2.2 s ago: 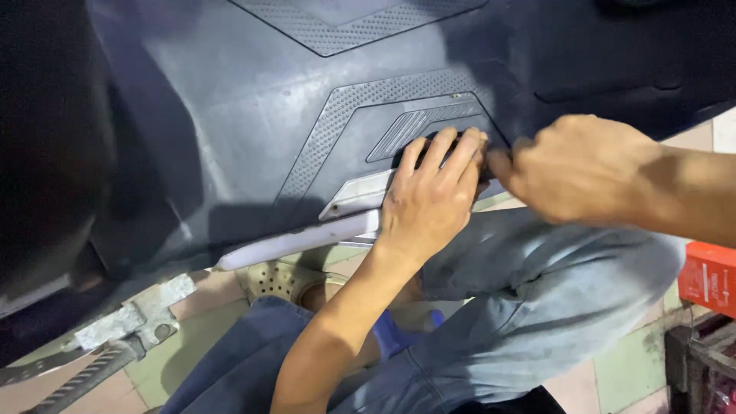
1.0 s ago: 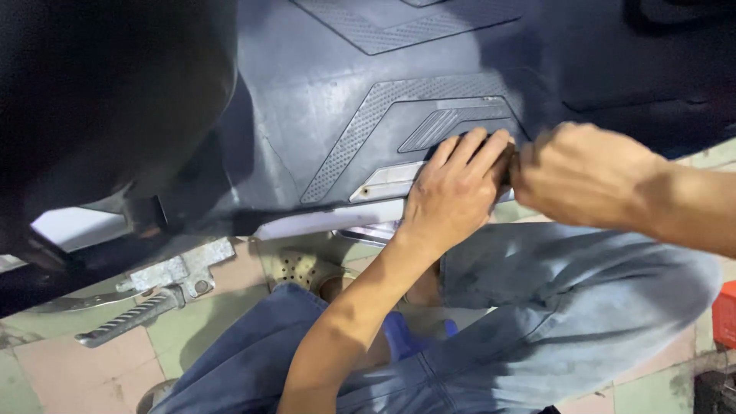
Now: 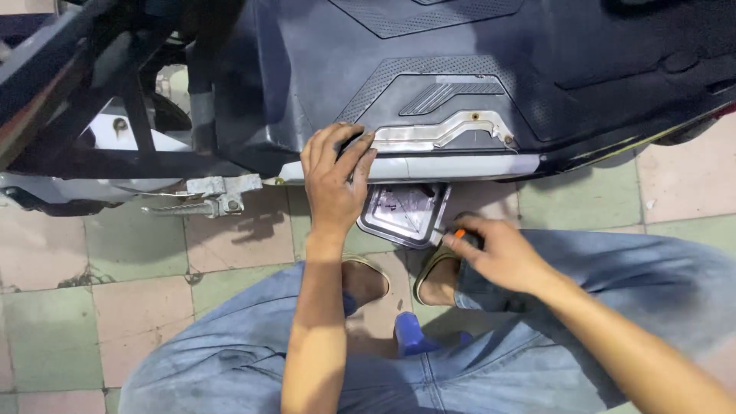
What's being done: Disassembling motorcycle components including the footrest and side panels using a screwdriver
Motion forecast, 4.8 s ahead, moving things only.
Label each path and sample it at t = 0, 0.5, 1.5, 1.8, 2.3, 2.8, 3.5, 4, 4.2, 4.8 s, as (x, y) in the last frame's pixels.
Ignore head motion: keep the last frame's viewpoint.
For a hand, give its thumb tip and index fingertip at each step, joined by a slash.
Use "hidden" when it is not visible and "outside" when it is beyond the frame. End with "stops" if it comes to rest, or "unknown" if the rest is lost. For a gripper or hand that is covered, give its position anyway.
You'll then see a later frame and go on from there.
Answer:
orange and black screwdriver: (466, 237) (465, 254) (525, 114) (525, 125) (524, 135) (519, 224) (492, 247) (499, 229) (498, 237) (488, 247)
bent silver metal footrest plate: (443, 132) (443, 132) (462, 118) (451, 122) (437, 127) (439, 133) stops
dark rubber footboard cover: (397, 103) (383, 223) (408, 105) (404, 106) (394, 106) stops
left hand: (375, 149)/(373, 134) (397, 227)/(394, 213) (382, 149)/(399, 139) (380, 142)/(392, 139) (371, 151)/(366, 137) (389, 216)/(389, 206) (391, 216)/(379, 220) (427, 232)/(424, 222) (422, 239)/(422, 228) (423, 251)/(423, 239)
right hand: (447, 235)/(449, 228) (462, 263)/(466, 237) (517, 130)/(500, 96) (529, 143)/(504, 117) (523, 139)/(494, 116) (509, 227)/(494, 203) (495, 262)/(494, 241) (484, 246)/(482, 211) (483, 254)/(487, 221) (470, 263)/(472, 234)

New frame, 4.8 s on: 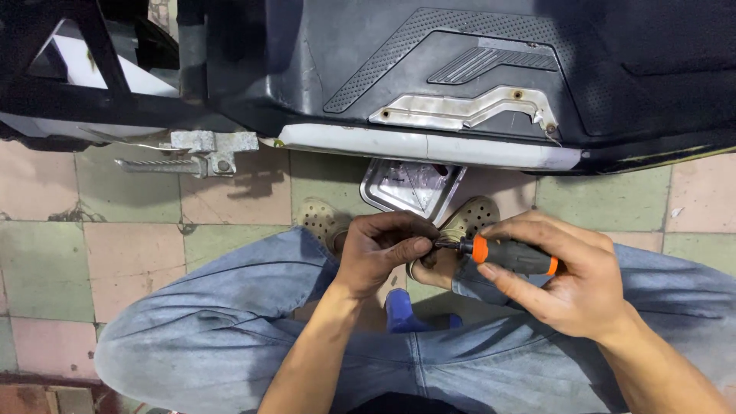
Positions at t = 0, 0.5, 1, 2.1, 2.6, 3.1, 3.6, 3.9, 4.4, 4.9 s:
orange and black screwdriver: (506, 254) (504, 256) (475, 137) (378, 101) (384, 72) (344, 96) (352, 94) (357, 93) (381, 106) (366, 104)
small screw: (435, 243) (434, 242) (404, 139) hidden hidden hidden hidden hidden hidden hidden
left hand: (429, 245)/(432, 230) (428, 246)/(430, 231) (403, 151)/(400, 136) (378, 124)/(367, 110) (382, 125)/(379, 94) (364, 123)/(364, 105) (363, 127)/(364, 95) (368, 127)/(366, 99) (359, 121)/(365, 108) (373, 125)/(370, 108)
right hand: (482, 268)/(490, 236) (479, 268)/(488, 236) (444, 157)/(461, 122) (367, 123)/(392, 79) (382, 109)/(373, 87) (366, 109)/(357, 104) (353, 110)/(345, 87) (367, 104)/(396, 84) (367, 118)/(420, 102) (390, 115)/(414, 114)

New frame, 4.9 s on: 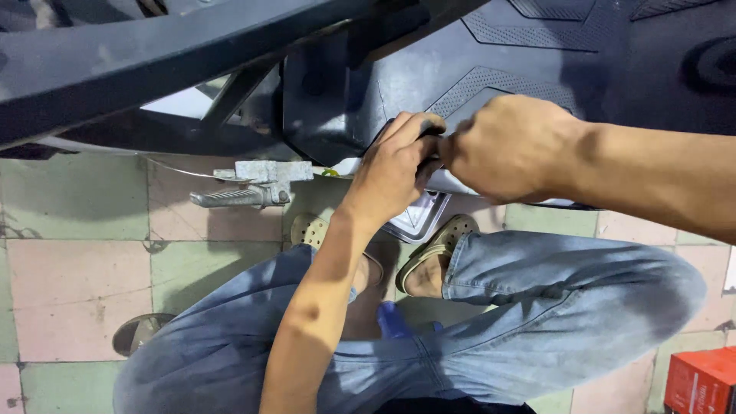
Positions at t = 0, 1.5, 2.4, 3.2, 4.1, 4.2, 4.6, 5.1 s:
orange and black screwdriver: (443, 147) (462, 154) (447, 150) (468, 146) (456, 149) (449, 149) (469, 144) (480, 154)
left hand: (438, 163)/(439, 149) (428, 158)/(433, 156) (421, 156)/(430, 154) (426, 156)/(430, 156) (415, 156)/(425, 161) stops
right hand: (470, 161)/(487, 160) (468, 170)/(476, 139) (466, 155)/(475, 147) (457, 153)/(497, 172) (482, 177)/(480, 148) (467, 152)/(461, 146) (458, 154)/(488, 150) (456, 143)/(497, 164)

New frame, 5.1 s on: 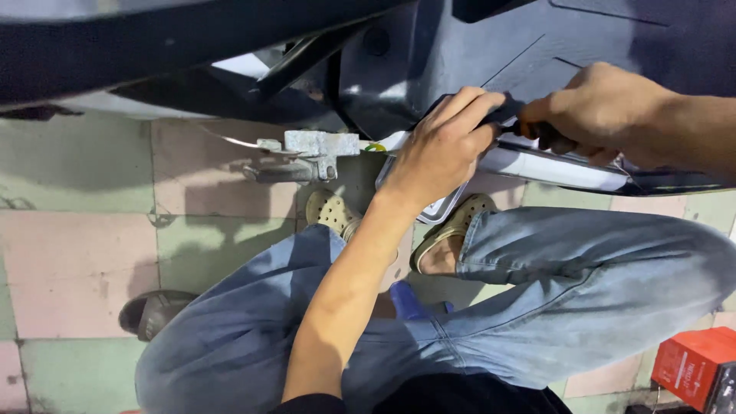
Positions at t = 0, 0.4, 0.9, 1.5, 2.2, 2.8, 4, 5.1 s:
orange and black screwdriver: (543, 132) (509, 127) (545, 134) (535, 254) (531, 266) (523, 269) (520, 265) (641, 244)
left hand: (469, 132)/(477, 138) (473, 131)/(478, 135) (475, 150)/(504, 134) (484, 187)/(487, 190) (406, 181)/(395, 186) (416, 173)/(418, 161) (393, 185)/(391, 185) (562, 238)/(568, 224)
right hand: (516, 119)/(562, 143) (539, 134)/(535, 121) (531, 132)/(542, 143) (529, 259)/(525, 237) (535, 275)/(522, 253) (524, 279)/(518, 259) (522, 277)/(518, 257) (637, 245)/(643, 230)

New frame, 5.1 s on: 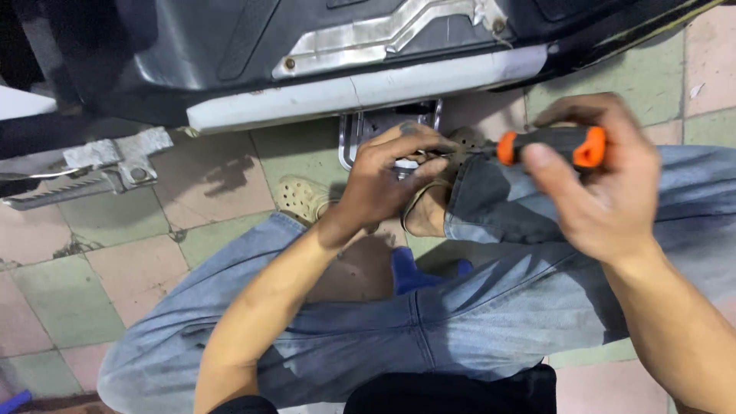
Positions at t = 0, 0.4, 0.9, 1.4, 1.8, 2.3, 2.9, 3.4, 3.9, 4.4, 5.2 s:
orange and black screwdriver: (541, 147) (560, 168) (526, 146) (561, 33) (567, 41) outside outside outside outside outside outside
small screw: (446, 153) (457, 176) (456, 117) (454, 46) (456, 58) hidden hidden hidden hidden hidden hidden
left hand: (446, 168)/(449, 147) (461, 188)/(465, 163) (467, 162)/(468, 135) (455, 52)/(457, 21) (465, 67)/(466, 32) (441, 10)/outside (406, 20)/outside (421, 20)/outside (437, 4)/outside (446, 4)/outside outside
right hand: (527, 151)/(546, 124) (553, 164)/(573, 138) (502, 165)/(528, 115) (526, 40)/outside (522, 50)/outside outside outside outside outside outside outside

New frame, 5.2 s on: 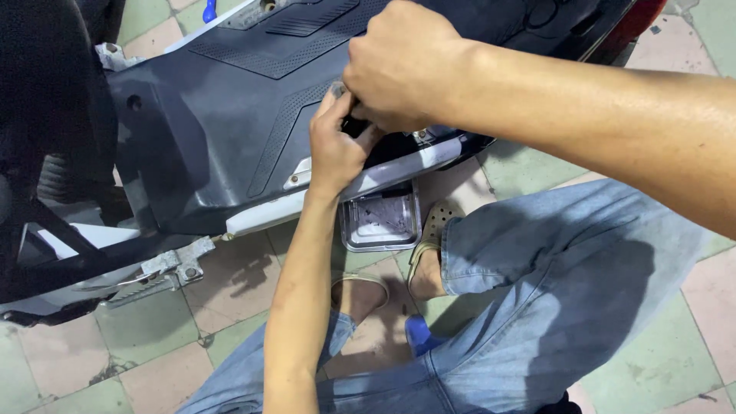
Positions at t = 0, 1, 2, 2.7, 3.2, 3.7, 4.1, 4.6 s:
orange and black screwdriver: (357, 113) (359, 114) (355, 119) hidden hidden hidden (444, 155) (406, 224)
left hand: (386, 118)/(371, 93) (391, 125)/(373, 93) (385, 121)/(354, 112) (392, 119)/(369, 120) (394, 122)/(371, 106) (396, 264)/(392, 279) (399, 225)/(396, 230) (411, 243)/(405, 241)
right hand: (363, 107)/(378, 91) (362, 107)/(387, 98) (371, 104)/(358, 97) unknown

